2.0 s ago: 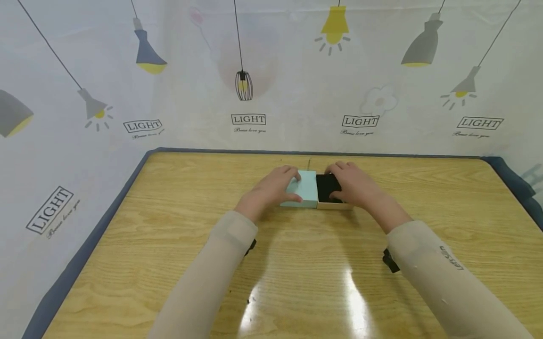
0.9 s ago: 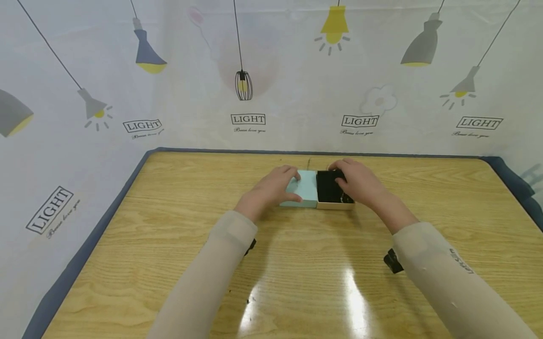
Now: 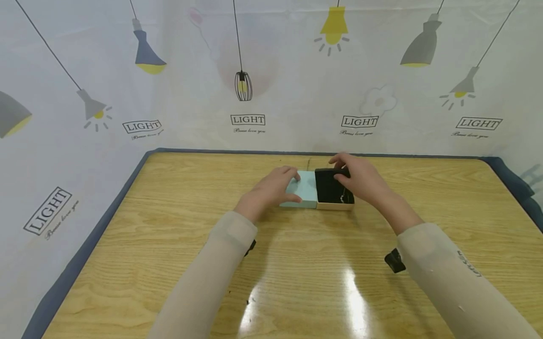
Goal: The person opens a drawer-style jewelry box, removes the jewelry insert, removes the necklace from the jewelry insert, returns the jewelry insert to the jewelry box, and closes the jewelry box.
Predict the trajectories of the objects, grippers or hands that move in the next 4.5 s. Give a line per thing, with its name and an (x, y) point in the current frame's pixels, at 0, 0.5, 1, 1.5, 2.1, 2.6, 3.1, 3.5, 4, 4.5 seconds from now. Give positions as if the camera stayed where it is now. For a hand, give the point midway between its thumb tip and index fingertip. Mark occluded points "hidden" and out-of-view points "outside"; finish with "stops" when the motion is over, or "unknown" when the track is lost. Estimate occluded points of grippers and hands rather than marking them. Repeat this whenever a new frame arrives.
black foam jewelry insert: (333, 186) (333, 184) (333, 182) (333, 178) (332, 174) (331, 173) (331, 176) (331, 176) (331, 175) (332, 171)
silver necklace: (343, 198) (342, 196) (343, 192) (342, 190) (343, 187) (342, 186) (341, 187) (341, 188) (339, 187) (340, 183)
left hand: (300, 190) (300, 190) (301, 190) (301, 190) (308, 172) (313, 167) (316, 169) (315, 170) (313, 170) (311, 166)
right hand: (330, 169) (332, 170) (330, 166) (328, 164) (326, 161) (324, 161) (322, 163) (321, 164) (323, 161) (328, 150)

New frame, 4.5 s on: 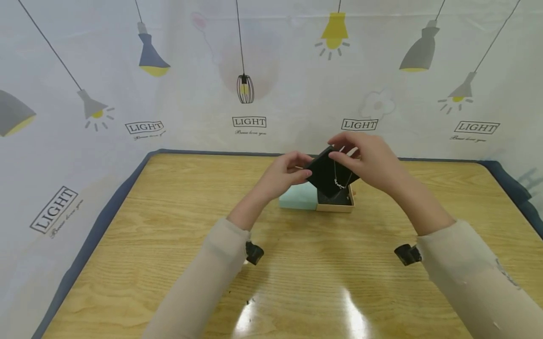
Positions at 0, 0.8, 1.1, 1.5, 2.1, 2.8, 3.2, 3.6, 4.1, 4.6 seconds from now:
black foam jewelry insert: (332, 172) (336, 170) (336, 172) (339, 179) (344, 191) (342, 191) (335, 183) (330, 176) (326, 173) (322, 173)
silver necklace: (339, 184) (341, 181) (343, 180) (343, 187) (344, 200) (342, 202) (338, 191) (333, 182) (328, 175) (322, 168)
left hand: (311, 168) (311, 169) (312, 177) (314, 186) (316, 193) (315, 195) (312, 190) (310, 185) (309, 182) (311, 186)
right hand: (327, 152) (332, 145) (330, 150) (330, 151) (328, 166) (325, 167) (325, 162) (326, 161) (325, 160) (322, 170)

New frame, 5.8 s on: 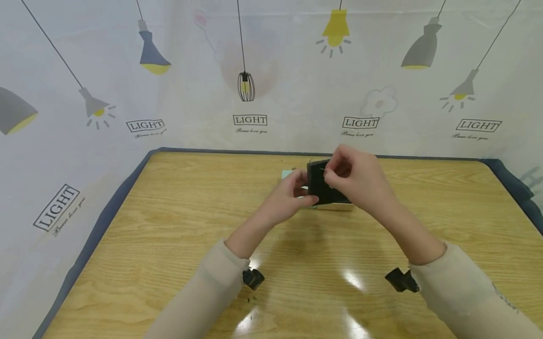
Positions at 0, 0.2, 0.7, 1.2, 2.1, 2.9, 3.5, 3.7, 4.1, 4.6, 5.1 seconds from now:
black foam jewelry insert: (326, 185) (329, 185) (328, 191) (328, 194) (330, 201) (327, 197) (320, 188) (320, 188) (319, 189) (316, 182) (320, 182)
silver necklace: (328, 177) (332, 184) (331, 187) (329, 186) (333, 189) (336, 184) (329, 186) (328, 188) (324, 190) (325, 188) (328, 186)
left hand: (316, 189) (319, 185) (319, 188) (317, 193) (318, 200) (313, 197) (308, 188) (308, 188) (308, 187) stops
right hand: (327, 173) (325, 170) (324, 164) (324, 163) (328, 159) (330, 159) (325, 172) (323, 173) (321, 177) (325, 177) (329, 174)

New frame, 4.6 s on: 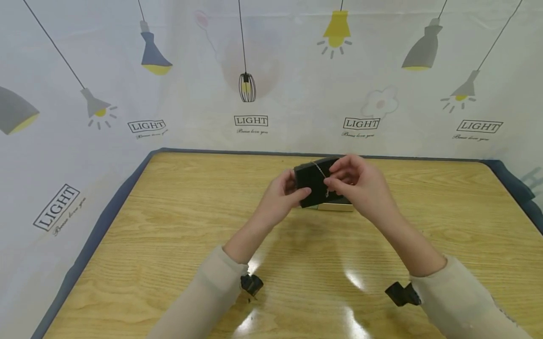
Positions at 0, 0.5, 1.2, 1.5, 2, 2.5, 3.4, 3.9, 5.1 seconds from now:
black foam jewelry insert: (317, 183) (321, 182) (323, 184) (322, 184) (321, 184) (324, 187) (324, 195) (327, 200) (326, 208)
silver necklace: (327, 188) (329, 186) (332, 187) (331, 187) (330, 185) (330, 183) (334, 179) (340, 173) (373, 154)
left hand: (307, 185) (312, 184) (315, 188) (314, 190) (312, 189) (312, 191) (312, 195) (315, 200) (308, 208)
right hand: (327, 177) (330, 174) (331, 177) (330, 178) (332, 178) (334, 176) (336, 171) (341, 161) (376, 136)

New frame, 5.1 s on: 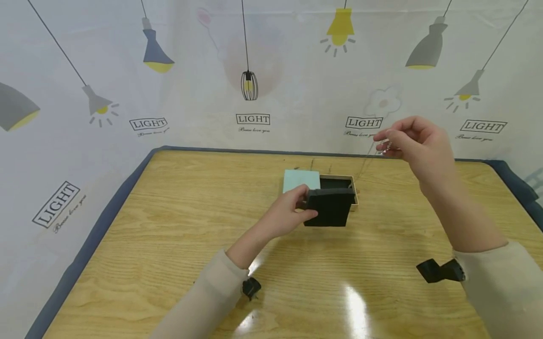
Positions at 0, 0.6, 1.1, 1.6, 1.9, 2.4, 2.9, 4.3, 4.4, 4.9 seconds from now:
silver necklace: (377, 153) (395, 152) (401, 154) (400, 158) (400, 159) (396, 156) (399, 166) (397, 188) (398, 189) (400, 192)
right hand: (380, 134) (399, 133) (402, 138) (401, 144) (399, 144) (397, 143) (399, 150) (397, 174) (397, 175) (399, 180)

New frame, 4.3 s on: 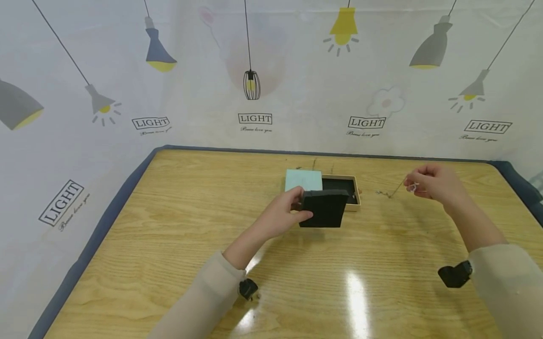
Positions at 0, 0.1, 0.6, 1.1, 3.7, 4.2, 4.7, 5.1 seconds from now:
silver necklace: (400, 188) (400, 189) (402, 193) (404, 197) hidden hidden (404, 205) (404, 205)
right hand: (399, 175) (400, 176) (402, 180) (404, 185) unknown

